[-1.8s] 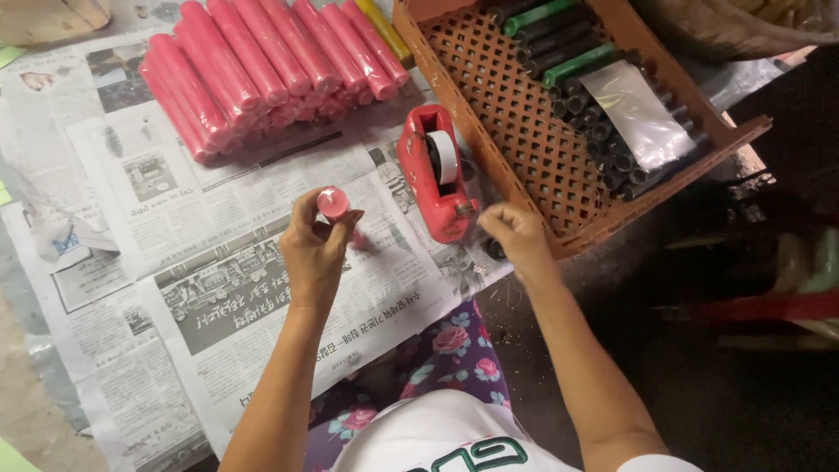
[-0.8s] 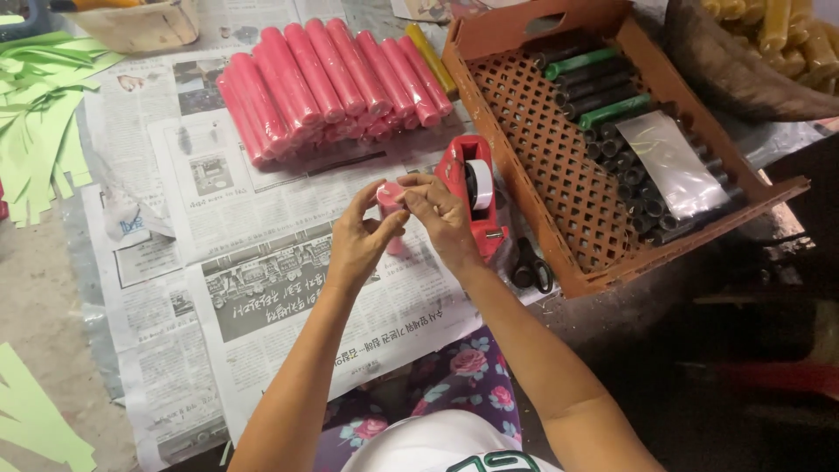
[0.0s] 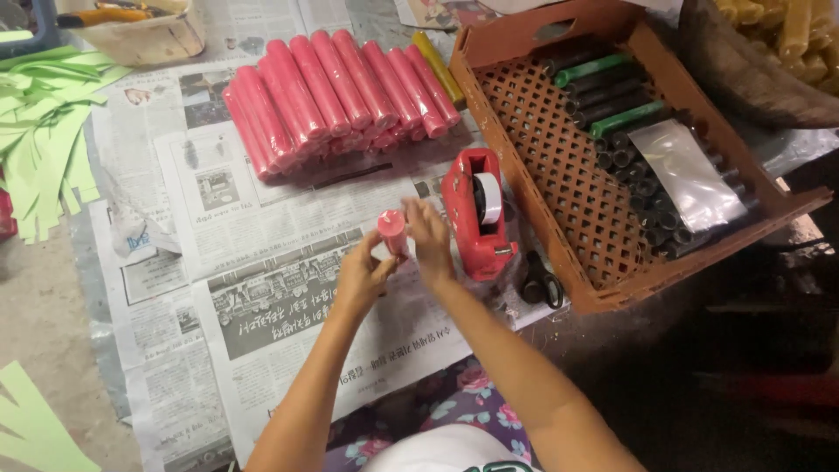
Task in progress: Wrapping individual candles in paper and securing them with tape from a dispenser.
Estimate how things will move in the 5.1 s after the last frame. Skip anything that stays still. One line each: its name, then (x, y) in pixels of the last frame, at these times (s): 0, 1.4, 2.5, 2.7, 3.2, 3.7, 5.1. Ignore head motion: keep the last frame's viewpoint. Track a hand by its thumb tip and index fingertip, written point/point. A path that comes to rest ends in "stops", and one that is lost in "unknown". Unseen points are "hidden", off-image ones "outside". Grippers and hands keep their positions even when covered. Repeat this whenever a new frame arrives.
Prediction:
green candle: (627, 118) (637, 104) (550, 145) (445, 189) (368, 242) (373, 264) (344, 277)
left hand: (400, 260)/(388, 231) (417, 254)/(403, 229) (422, 232)/(415, 207) (458, 233)/(427, 174) (349, 249)/(375, 244) (371, 303)/(339, 276) (334, 303)/(328, 266)
right hand: (409, 202)/(400, 204) (581, 152)/(605, 118) (575, 100)/(576, 93) (441, 149)/(448, 143) (520, 148)/(513, 140) (661, 202)/(674, 195) (717, 170)/(714, 157)

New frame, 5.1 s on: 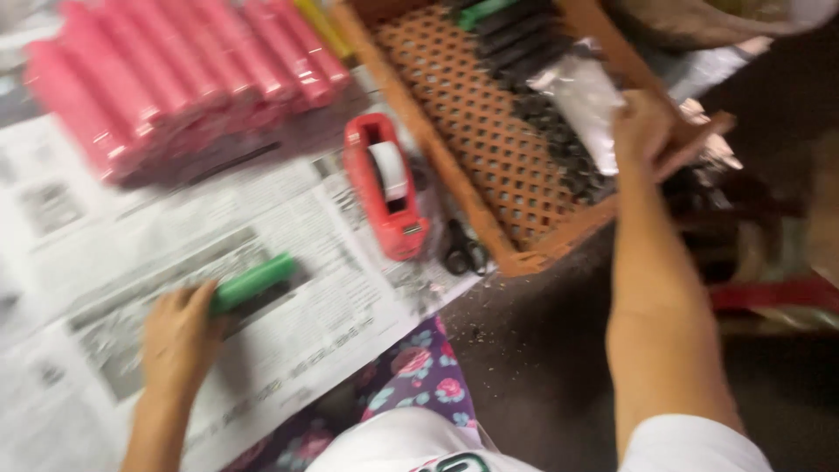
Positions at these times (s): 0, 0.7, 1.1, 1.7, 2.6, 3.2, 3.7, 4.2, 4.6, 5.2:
green candle: (240, 290) (252, 364) (265, 283) (317, 269) (229, 284) (236, 305) (233, 307) (258, 295) (258, 291) (263, 287)
clear plastic wrapping sheet: (590, 108) (259, 289) (241, 318) (303, 340) (252, 313) (242, 315) (237, 312) (258, 297) (257, 292) (263, 288)
left hand: (233, 321)/(215, 282) (225, 397)/(217, 371) (259, 320)/(197, 280) (288, 380)/(288, 372) (234, 327)/(239, 326) (243, 330)/(250, 339) (236, 321)/(242, 333) (242, 312)/(243, 322) (251, 301)/(247, 311) (256, 302)/(248, 288)
right hand: (625, 108)/(622, 94) (269, 292)/(251, 293) (307, 302)/(275, 274) (333, 303)/(322, 267) (258, 296)/(238, 274) (268, 311)/(243, 288) (255, 310)/(246, 290) (265, 302)/(259, 289) (300, 305)/(275, 269) (306, 284)/(289, 260)

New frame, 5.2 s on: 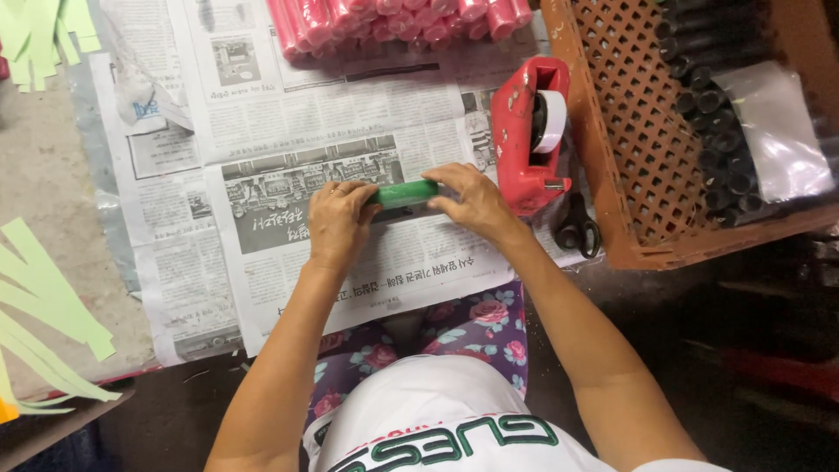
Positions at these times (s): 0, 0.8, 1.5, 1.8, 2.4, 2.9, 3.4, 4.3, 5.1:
green candle: (389, 197) (389, 202) (390, 197) (392, 197) (390, 195) (385, 196) (381, 196) (378, 218) (386, 204)
left hand: (377, 208)/(376, 193) (382, 219)/(380, 226) (375, 214)/(379, 197) (375, 213)/(377, 197) (377, 211)/(378, 196) (369, 208)/(377, 195) (369, 211)/(362, 174) (378, 202)/(370, 178) (379, 226)/(379, 174)
right hand: (430, 206)/(423, 178) (419, 211)/(403, 186) (576, 160)/(572, 155) (558, 172)/(557, 172) (498, 230)/(493, 231) (387, 207)/(384, 192) (383, 209)/(385, 208) (399, 223)/(392, 210) (398, 211)/(394, 190)

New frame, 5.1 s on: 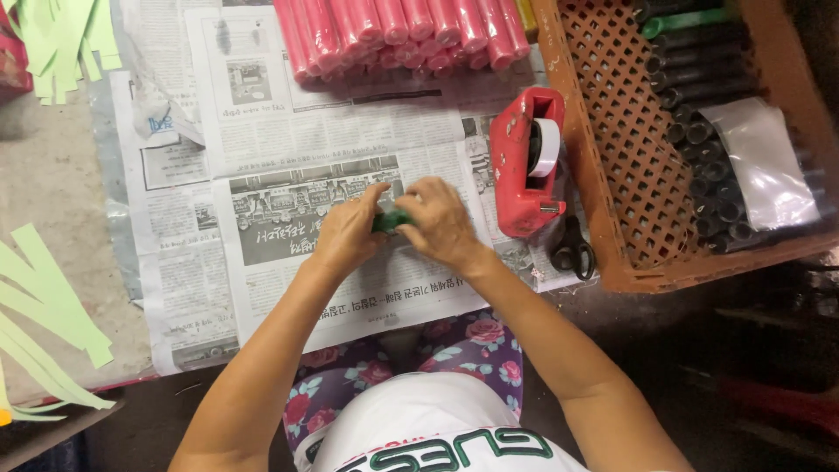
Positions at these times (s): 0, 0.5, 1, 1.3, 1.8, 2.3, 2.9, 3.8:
green candle: (389, 220) (395, 220) (392, 213) (395, 199) (400, 196) (397, 196) (392, 194) (401, 169)
clear plastic wrapping sheet: (389, 216) (395, 220) (392, 213) (395, 199) (400, 196) (397, 196) (392, 194) (401, 169)
left hand: (382, 241)/(384, 191) (385, 237)/(388, 213) (373, 223)/(382, 206) (370, 214)/(381, 197) (375, 211)/(383, 195) (374, 214)/(384, 202) (364, 221)/(377, 205) (402, 213)/(380, 177)
right hand: (401, 227)/(398, 207) (404, 229)/(404, 211) (402, 221)/(397, 200) (569, 190)/(569, 189) (562, 210)/(562, 211) (444, 225)/(444, 233) (389, 201)/(404, 211) (391, 172)/(405, 170)

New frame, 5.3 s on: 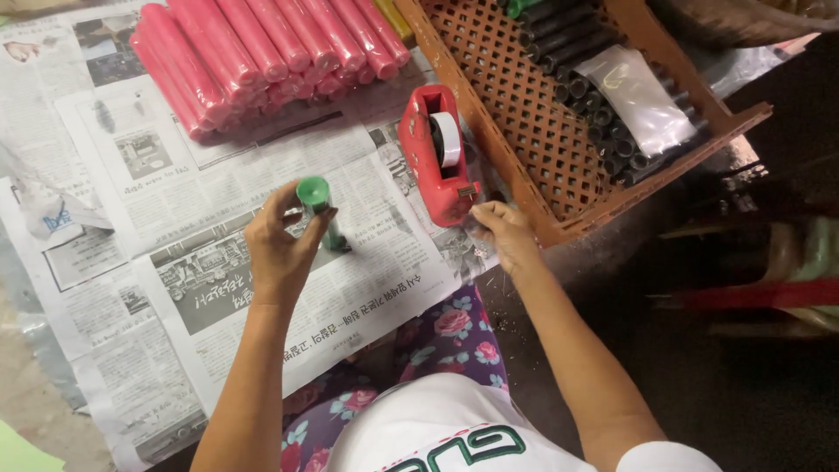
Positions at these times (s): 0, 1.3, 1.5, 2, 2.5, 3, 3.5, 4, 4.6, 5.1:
green candle: (323, 214) (312, 212) (321, 218) (332, 219) (327, 216) (326, 206) (326, 206) (315, 205) (348, 221) (316, 228)
left hand: (335, 209)/(306, 185) (322, 197)/(304, 165) (342, 210)/(323, 175) (346, 223)/(325, 185) (349, 209)/(310, 191) (345, 187)/(302, 180) (341, 201)/(312, 170) (332, 195)/(307, 164) (359, 235)/(318, 174) (331, 242)/(306, 203)
right hand: (473, 208)/(474, 210) (311, 185)/(307, 180) (316, 186)/(325, 169) (338, 159)/(335, 145) (458, 172)/(459, 174) (468, 215)/(468, 218) (355, 186)/(340, 196) (320, 175)/(312, 178) (328, 196)/(310, 182) (367, 212)/(348, 223)

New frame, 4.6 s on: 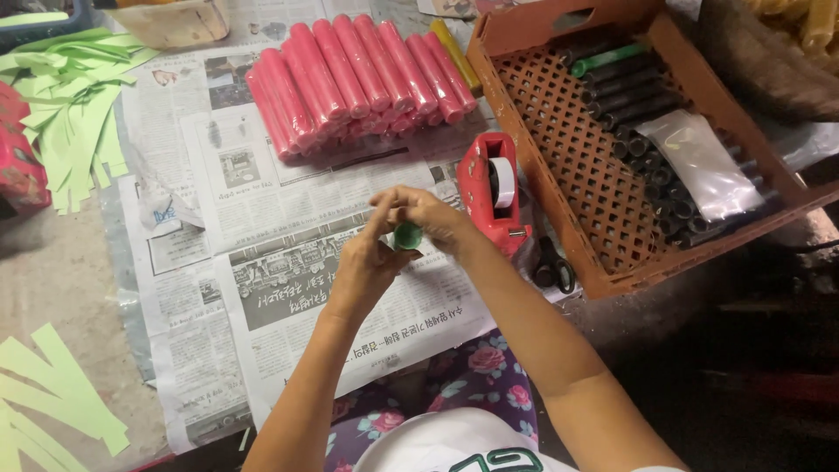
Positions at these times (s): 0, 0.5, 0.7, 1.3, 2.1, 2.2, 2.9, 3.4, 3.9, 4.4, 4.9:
green candle: (406, 243) (379, 244) (401, 236) (387, 225) (387, 222) (385, 224) (390, 224) (389, 223) (389, 221) (381, 221) (380, 220)
left hand: (416, 256)/(389, 198) (389, 260)/(375, 222) (400, 279)/(405, 249) (412, 236)/(371, 187) (387, 226)/(379, 187) (388, 226)/(378, 187) (391, 226)/(386, 187) (388, 223)/(381, 186) (392, 220)/(382, 182) (379, 215)/(379, 177) (377, 217)/(380, 174)
right hand: (393, 218)/(378, 204) (423, 237)/(404, 246) (409, 218)/(387, 231) (386, 244)/(388, 226) (385, 244)/(381, 221) (402, 224)/(391, 201) (526, 213)/(524, 217) (530, 250)/(532, 254) (487, 267)/(487, 269) (416, 178)/(396, 195) (401, 182)/(388, 190)

